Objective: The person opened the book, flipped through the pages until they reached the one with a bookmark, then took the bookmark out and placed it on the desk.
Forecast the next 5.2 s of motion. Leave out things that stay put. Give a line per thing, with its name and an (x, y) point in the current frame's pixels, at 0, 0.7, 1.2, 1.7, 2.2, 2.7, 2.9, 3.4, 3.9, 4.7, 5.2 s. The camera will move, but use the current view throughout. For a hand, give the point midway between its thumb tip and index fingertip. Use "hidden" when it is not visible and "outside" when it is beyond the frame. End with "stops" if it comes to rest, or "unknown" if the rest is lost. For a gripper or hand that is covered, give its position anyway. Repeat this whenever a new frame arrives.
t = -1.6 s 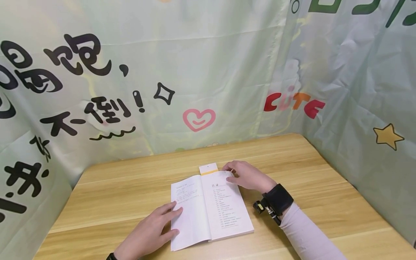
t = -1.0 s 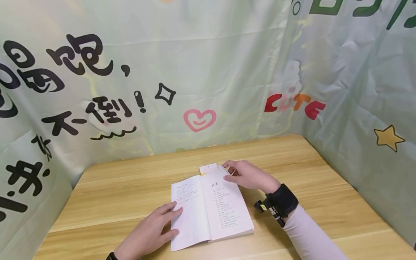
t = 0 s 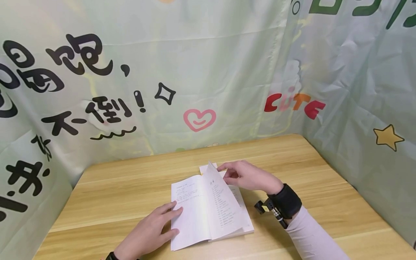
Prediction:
right hand: (224, 177) (220, 185) (217, 190) (214, 197) (212, 202) (209, 207) (207, 208) (206, 211) (205, 214) (203, 216) (202, 217)

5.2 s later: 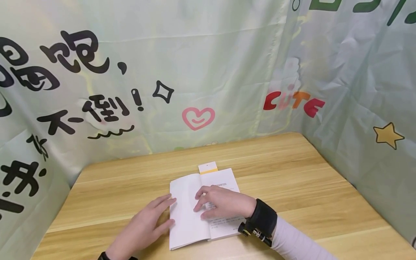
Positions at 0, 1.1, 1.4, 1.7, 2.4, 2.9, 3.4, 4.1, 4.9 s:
left hand: (177, 211) (185, 221) stops
right hand: (202, 216) (204, 209) (214, 194) (224, 183) (230, 175) (230, 174) (230, 174) (235, 175) (233, 171)

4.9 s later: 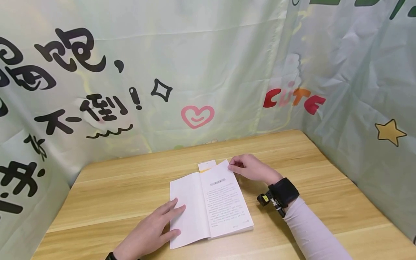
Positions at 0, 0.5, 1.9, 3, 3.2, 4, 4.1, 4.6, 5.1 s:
left hand: (185, 221) (185, 221) (182, 221) (182, 221) (182, 221) (177, 216) (174, 214) (167, 204) (180, 214)
right hand: (233, 170) (232, 169) (227, 181) (215, 196) (213, 198) (208, 201) (208, 202) (206, 202) (204, 203)

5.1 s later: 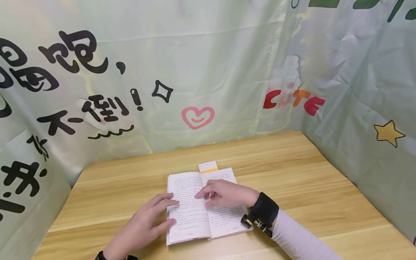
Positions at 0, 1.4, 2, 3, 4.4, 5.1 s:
left hand: (180, 214) (185, 224) stops
right hand: (204, 203) (210, 195) (225, 179) (230, 174) (236, 176) (235, 174)

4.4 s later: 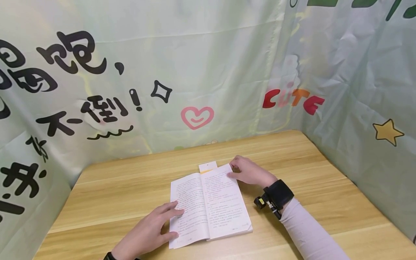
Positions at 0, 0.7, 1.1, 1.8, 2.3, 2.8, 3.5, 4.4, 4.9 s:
right hand: (236, 175) (234, 174) (234, 173) (231, 171) (228, 167) (223, 176) (210, 189) (206, 197) (204, 199)

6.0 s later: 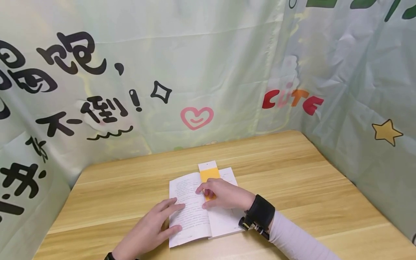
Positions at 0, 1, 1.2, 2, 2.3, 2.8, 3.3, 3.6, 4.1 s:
yellow and white bookmark: (210, 176) (210, 176) (210, 176) (210, 176) (210, 176) (205, 188) (206, 186) stops
right hand: (204, 202) (203, 203) (201, 203) (218, 172) (222, 167) (217, 170) (215, 169) (213, 168) (216, 164)

